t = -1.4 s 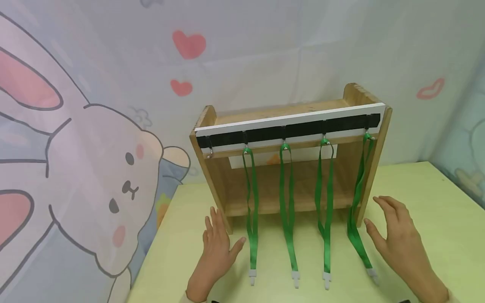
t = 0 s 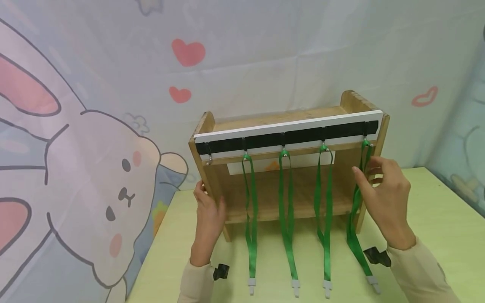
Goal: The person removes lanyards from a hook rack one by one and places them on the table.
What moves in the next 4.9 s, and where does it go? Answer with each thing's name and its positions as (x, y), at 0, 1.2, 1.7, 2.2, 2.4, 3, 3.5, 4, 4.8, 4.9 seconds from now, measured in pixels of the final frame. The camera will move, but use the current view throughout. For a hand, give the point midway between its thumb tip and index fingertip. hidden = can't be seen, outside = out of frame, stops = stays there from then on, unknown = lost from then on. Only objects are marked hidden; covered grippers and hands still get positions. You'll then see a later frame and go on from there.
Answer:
green lanyard with white clip: (354, 215) (357, 219) (358, 228) (355, 236) (356, 240) (355, 247) (352, 249) (349, 250) (348, 246) (347, 246)
right hand: (353, 164) (360, 166) (359, 184) (351, 199) (349, 204) (351, 225) (347, 232) (345, 237) stops

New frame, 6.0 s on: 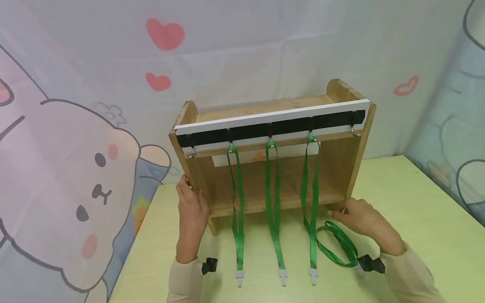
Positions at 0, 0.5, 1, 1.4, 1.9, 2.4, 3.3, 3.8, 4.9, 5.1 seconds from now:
green lanyard with white clip: (311, 207) (311, 207) (311, 207) (311, 207) (308, 210) (308, 210) (305, 220) (304, 227) (301, 239) (300, 239)
right hand: (325, 213) (322, 184) (317, 160) (302, 162) (300, 164) (305, 161) (298, 184) (291, 199) (291, 216) (293, 216)

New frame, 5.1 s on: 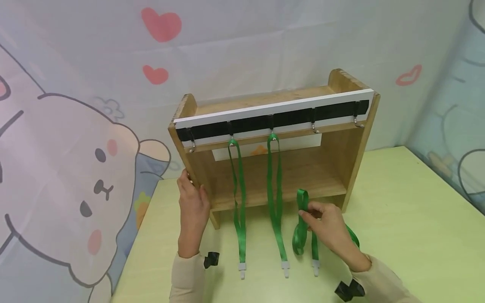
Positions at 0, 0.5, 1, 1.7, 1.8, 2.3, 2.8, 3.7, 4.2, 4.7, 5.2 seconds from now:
green lanyard with white clip: (302, 231) (304, 236) (303, 242) (304, 240) (296, 239) stops
green lanyard with white clip: (275, 205) (275, 205) (275, 205) (275, 205) (275, 205) (275, 205) (275, 205) (275, 205) (273, 205) (275, 206) (273, 215)
right hand: (294, 209) (300, 219) (307, 226) (302, 228) (303, 226) (298, 216) (288, 188) (269, 174) (266, 172) (271, 170) (268, 189)

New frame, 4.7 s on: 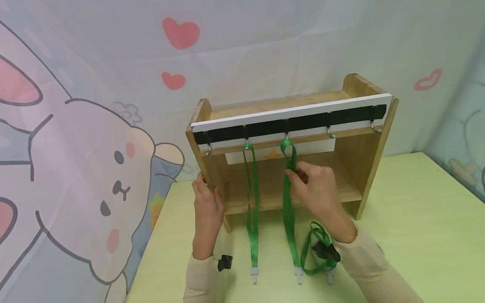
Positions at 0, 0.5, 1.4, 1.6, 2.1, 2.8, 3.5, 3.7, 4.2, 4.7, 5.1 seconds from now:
green lanyard with white clip: (289, 210) (287, 220) (276, 233) (275, 240) (277, 248) (278, 250) stops
right hand: (285, 174) (281, 193) (272, 231) (273, 239) (283, 245) (285, 243) (288, 243) (286, 238) (273, 209) (265, 185) (252, 174)

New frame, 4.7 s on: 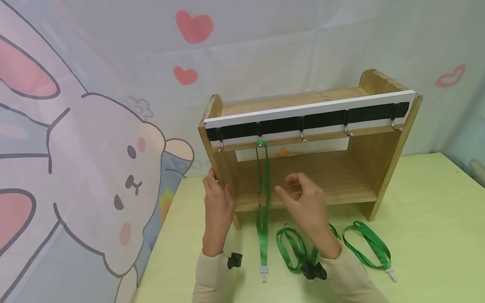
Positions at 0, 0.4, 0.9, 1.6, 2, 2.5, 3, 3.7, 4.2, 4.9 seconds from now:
green lanyard with white clip: (263, 210) (263, 210) (263, 210) (262, 210) (263, 210) (260, 216) (260, 223) (256, 232) (259, 239) (258, 246)
right hand: (277, 183) (264, 172) (257, 169) (258, 170) (259, 169) (257, 180) (254, 196) (247, 215) (252, 223) (264, 235)

